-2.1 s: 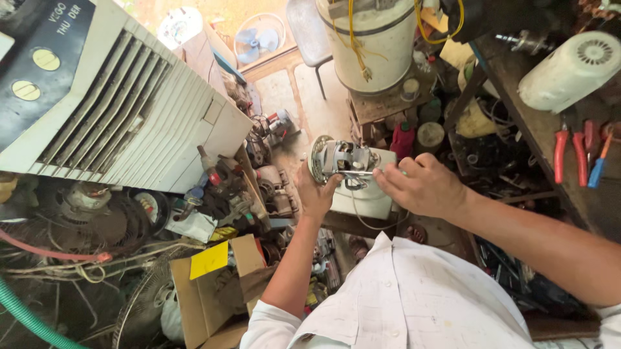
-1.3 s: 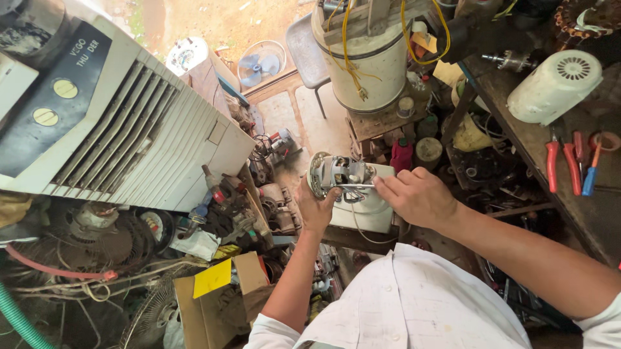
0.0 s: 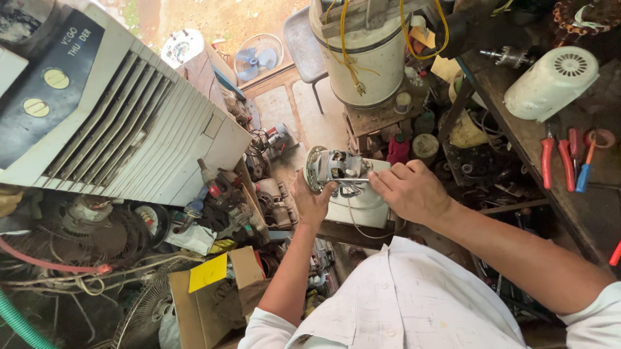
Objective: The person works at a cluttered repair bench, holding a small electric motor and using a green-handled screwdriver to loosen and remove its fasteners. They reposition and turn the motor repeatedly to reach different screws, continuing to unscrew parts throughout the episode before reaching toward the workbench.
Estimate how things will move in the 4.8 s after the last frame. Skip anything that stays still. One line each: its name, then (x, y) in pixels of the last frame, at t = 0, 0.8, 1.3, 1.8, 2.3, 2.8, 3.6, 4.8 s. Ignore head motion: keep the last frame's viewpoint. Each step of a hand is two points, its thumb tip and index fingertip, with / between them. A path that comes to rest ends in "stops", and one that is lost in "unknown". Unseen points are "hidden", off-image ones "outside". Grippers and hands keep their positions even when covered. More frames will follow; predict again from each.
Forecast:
right hand: (382, 187)/(374, 173) (384, 188)/(375, 176) (377, 187)/(376, 175) (376, 191)/(384, 178) (378, 188)/(390, 183) (381, 190)/(373, 183) (374, 191)/(372, 175) (384, 195)/(377, 177)

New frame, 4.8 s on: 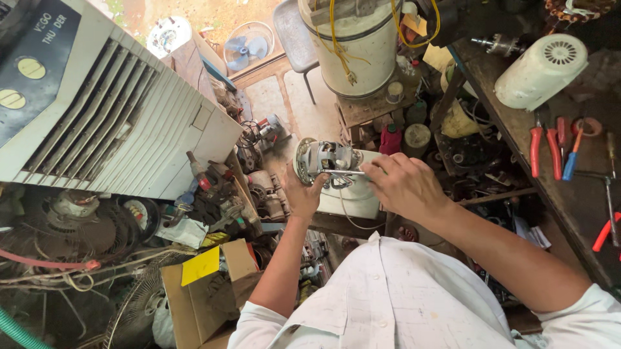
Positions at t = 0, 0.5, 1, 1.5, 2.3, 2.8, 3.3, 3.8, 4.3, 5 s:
table fan with exposed motor: (324, 161) (320, 163) (319, 166) (340, 163) (366, 146) (361, 150) (351, 156) (344, 157) (343, 157) (335, 155)
green-handled screwdriver: (363, 173) (443, 173) (592, 210) outside (564, 180) stops
left hand: (330, 174)/(301, 156) (317, 182)/(317, 172) (313, 191)/(315, 178) (344, 190)/(316, 134) (372, 174)/(349, 122) (368, 179)/(345, 125) (358, 181)/(339, 132) (350, 182)/(332, 133) (349, 182)/(330, 133) (341, 181)/(325, 133)
right hand: (375, 185)/(368, 168) (443, 185)/(453, 172) (582, 207)/(602, 203) (615, 181)/outside (370, 165)/(372, 156) (365, 169)/(368, 159) (355, 177)/(357, 168) (347, 176)/(349, 165) (346, 174)/(348, 165) (337, 178)/(341, 164)

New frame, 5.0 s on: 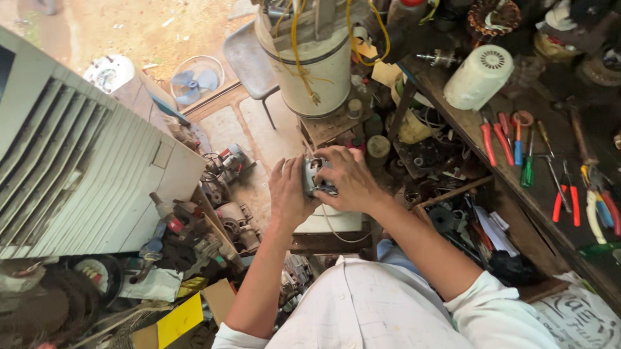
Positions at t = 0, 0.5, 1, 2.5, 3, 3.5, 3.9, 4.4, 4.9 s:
table fan with exposed motor: (312, 174) (313, 174) (317, 175) (327, 170) (327, 170) (327, 171) (326, 172) (325, 172) (321, 174)
left hand: (322, 200)/(299, 154) (322, 201)/(299, 154) (329, 200)/(302, 155) (337, 197)/(312, 148) (336, 196)/(312, 148) (337, 195)/(313, 149) (335, 197)/(312, 150) (333, 196)/(310, 150) (329, 192)/(312, 149)
right hand: (319, 196)/(321, 182) (320, 196)/(321, 181) (327, 194)/(326, 184) (339, 187)/(341, 177) (338, 190)/(338, 174) (339, 193)/(338, 176) (330, 187)/(336, 178) (332, 194)/(334, 178) (324, 186)/(330, 181)

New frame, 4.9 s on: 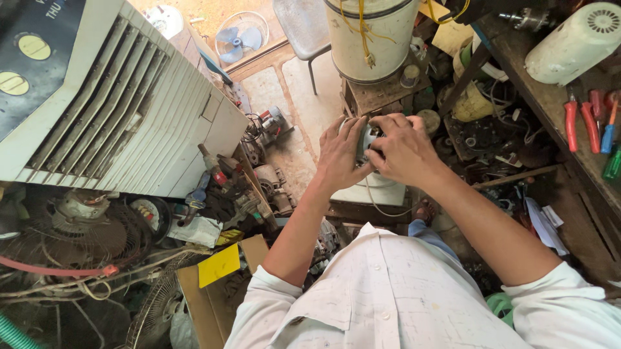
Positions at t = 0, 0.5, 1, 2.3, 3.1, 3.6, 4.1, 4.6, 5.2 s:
right hand: (369, 155)/(376, 150) (372, 158)/(376, 150) (377, 160)/(378, 148) (384, 164)/(385, 157) (379, 164)/(380, 156) (375, 165)/(384, 157) (378, 166)/(383, 156) (376, 162)/(382, 156) (372, 161)/(380, 156)

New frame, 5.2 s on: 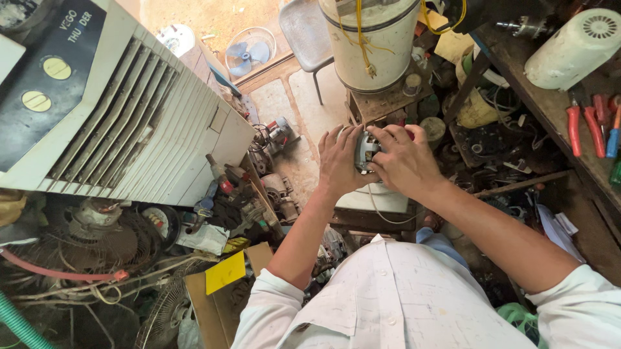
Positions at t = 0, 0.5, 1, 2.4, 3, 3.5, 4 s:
table fan with exposed motor: (366, 151) (365, 150) (366, 150) (366, 152) (350, 153) (336, 156) (336, 156)
green-handled screwdriver: (617, 171) (617, 171) (617, 171) (617, 171) (617, 171) (617, 171) outside
small metal screw: hidden hidden hidden hidden (467, 141) (578, 210) hidden
left hand: (378, 171)/(359, 124) (376, 173)/(359, 125) (376, 174)/(360, 125) (378, 173)/(360, 125) (361, 171)/(337, 128) (328, 153)/(317, 135) (361, 169)/(321, 137)
right hand: (374, 168)/(382, 164) (376, 172)/(377, 161) (375, 172)/(377, 162) (374, 171)/(378, 163) (464, 153)/(466, 149) (575, 209)/(584, 205) (582, 179)/(611, 178)

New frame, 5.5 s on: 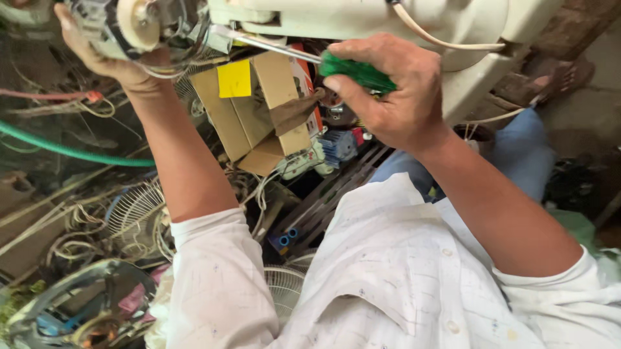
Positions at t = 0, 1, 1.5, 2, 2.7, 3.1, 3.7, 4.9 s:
table fan with exposed motor: (126, 24) (114, 20) (213, 11) outside outside outside outside (454, 19)
green-handled screwdriver: (318, 60) (287, 54) (320, 165) (278, 331) (301, 253) (304, 248) (314, 239) (395, 320)
left hand: (74, 36)/outside (62, 33)/outside (169, 39)/outside outside outside outside outside (440, 67)/outside
right hand: (334, 77)/(339, 57) (306, 71)/(308, 51) (406, 138)/(415, 111) (394, 168)/(399, 146) (376, 146)/(379, 123) (379, 143)/(378, 119) (378, 142)/(375, 118) (537, 140)/(570, 104)

